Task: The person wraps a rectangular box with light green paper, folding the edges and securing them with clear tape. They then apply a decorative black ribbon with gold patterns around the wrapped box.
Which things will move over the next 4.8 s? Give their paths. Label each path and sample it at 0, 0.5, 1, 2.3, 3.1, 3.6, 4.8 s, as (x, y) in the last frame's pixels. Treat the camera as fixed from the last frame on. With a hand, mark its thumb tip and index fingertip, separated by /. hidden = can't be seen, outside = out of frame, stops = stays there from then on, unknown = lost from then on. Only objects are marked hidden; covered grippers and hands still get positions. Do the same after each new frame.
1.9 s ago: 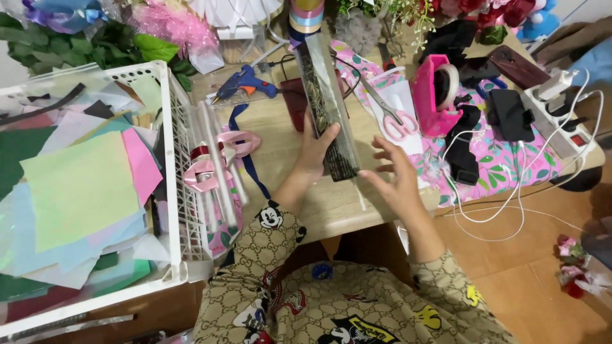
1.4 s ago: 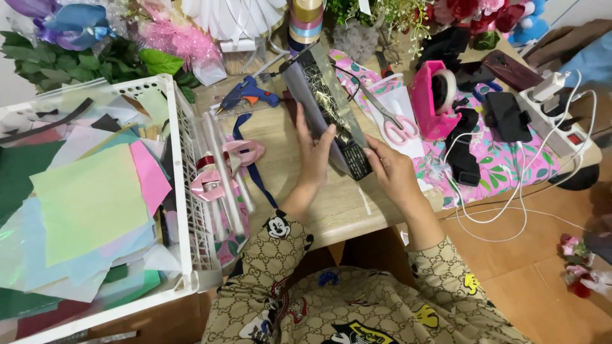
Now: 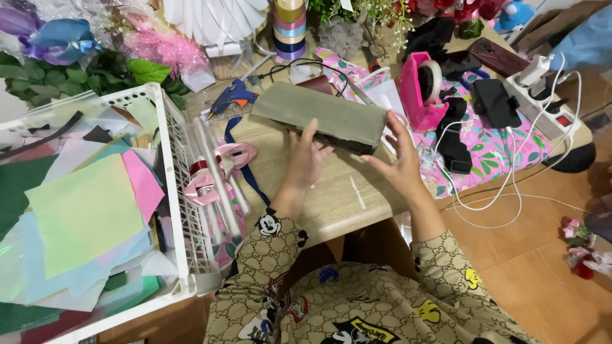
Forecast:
black box with gold floral print: (320, 117) (322, 118) (328, 120) (347, 174) (332, 170) (342, 179) (325, 178)
left hand: (317, 123)/(296, 131) (310, 119)/(325, 115) (305, 115)/(331, 116) (381, 213)/(306, 160) (382, 210)/(397, 201) (385, 213)/(378, 189) (381, 218)/(403, 207)
right hand: (362, 156)/(391, 113) (372, 143)/(375, 122) (362, 148)/(369, 122) (420, 195)/(422, 163) (408, 186)/(407, 172) (397, 189)/(397, 175) (401, 190)/(398, 180)

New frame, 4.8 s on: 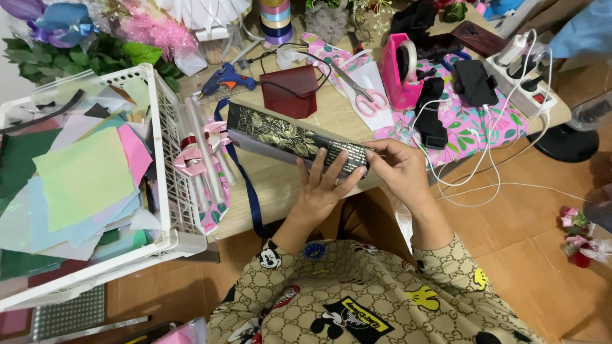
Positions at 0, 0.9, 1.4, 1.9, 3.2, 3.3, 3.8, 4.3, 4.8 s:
black box with gold floral print: (296, 141) (322, 146) (317, 144) (340, 125) (306, 132) (305, 133) (318, 119) (347, 150) (343, 149)
left hand: (347, 179)/(367, 167) (252, 131)/(268, 121) (298, 131)/(277, 132) (291, 133)/(309, 131) (321, 153)/(312, 153) (320, 153)/(309, 153) (341, 165)/(292, 138) (321, 159)/(300, 126) (334, 183)/(280, 137)
right hand: (367, 153)/(364, 143) (367, 181)/(371, 139) (362, 185)/(373, 139) (379, 160)/(393, 137) (357, 172)/(359, 158) (358, 172)/(358, 161) (352, 169)/(353, 166) (338, 183)/(336, 178) (336, 162)/(334, 158)

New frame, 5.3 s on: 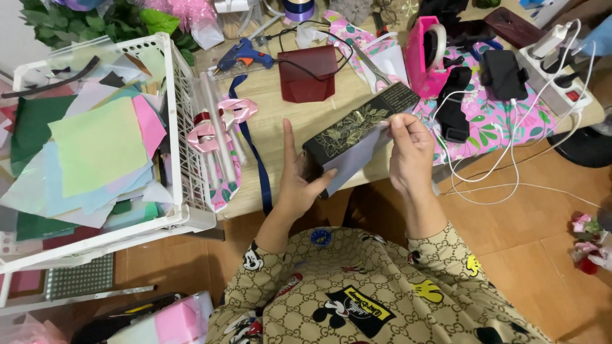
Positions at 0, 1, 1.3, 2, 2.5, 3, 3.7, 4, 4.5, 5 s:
black box with gold floral print: (359, 139) (311, 144) (322, 148) (338, 153) (337, 151) (335, 154) (337, 157) (337, 159) (339, 161) (339, 164)
left hand: (337, 174)/(286, 123) (287, 180)/(242, 131) (296, 180)/(251, 130) (307, 187)/(263, 138) (311, 191)/(268, 136) (318, 185)/(269, 136) (319, 186)/(274, 137) (318, 187)/(274, 139) (319, 191)/(275, 141) (311, 189)/(271, 138)
right hand: (395, 116)/(391, 119) (431, 121)/(432, 115) (427, 132)/(421, 126) (364, 152)/(372, 127) (369, 142)/(370, 135) (368, 131)/(369, 134) (372, 138)/(372, 134) (370, 142)/(374, 137) (379, 141)/(377, 133) (381, 141)/(380, 137)

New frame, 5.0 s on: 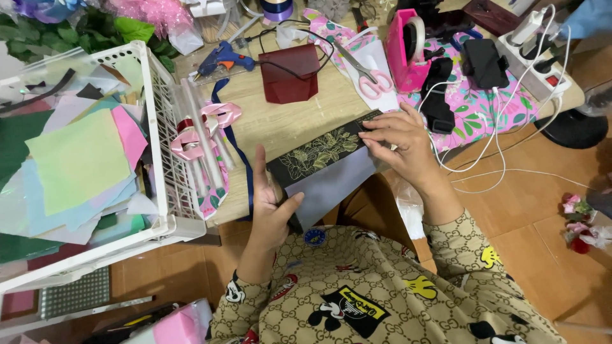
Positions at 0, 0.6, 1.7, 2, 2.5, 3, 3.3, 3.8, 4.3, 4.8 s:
black box with gold floral print: (323, 166) (332, 153) (317, 147) (316, 146) (318, 148) (326, 147) (329, 145) (350, 148) (354, 149) (351, 144)
left hand: (297, 193)/(253, 144) (302, 191)/(255, 142) (279, 188)/(259, 154) (277, 187)/(258, 155) (280, 186)/(262, 153) (293, 185)/(271, 153) (304, 185)/(279, 154) (335, 202)/(305, 157) (339, 201)/(331, 168) (347, 201)/(335, 170)
right hand: (364, 140)/(363, 136) (362, 142)/(369, 112) (412, 118)/(425, 95) (417, 121)/(439, 94) (397, 136)/(402, 109) (377, 130)/(395, 102) (374, 130)/(395, 102) (349, 156)/(404, 95) (369, 155)/(379, 111) (366, 141)/(370, 128)

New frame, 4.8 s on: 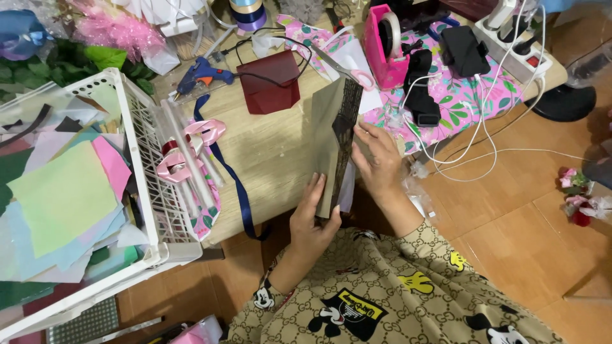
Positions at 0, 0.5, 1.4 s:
left hand: (339, 207)/(323, 177) (339, 205)/(317, 176) (335, 210)/(298, 178)

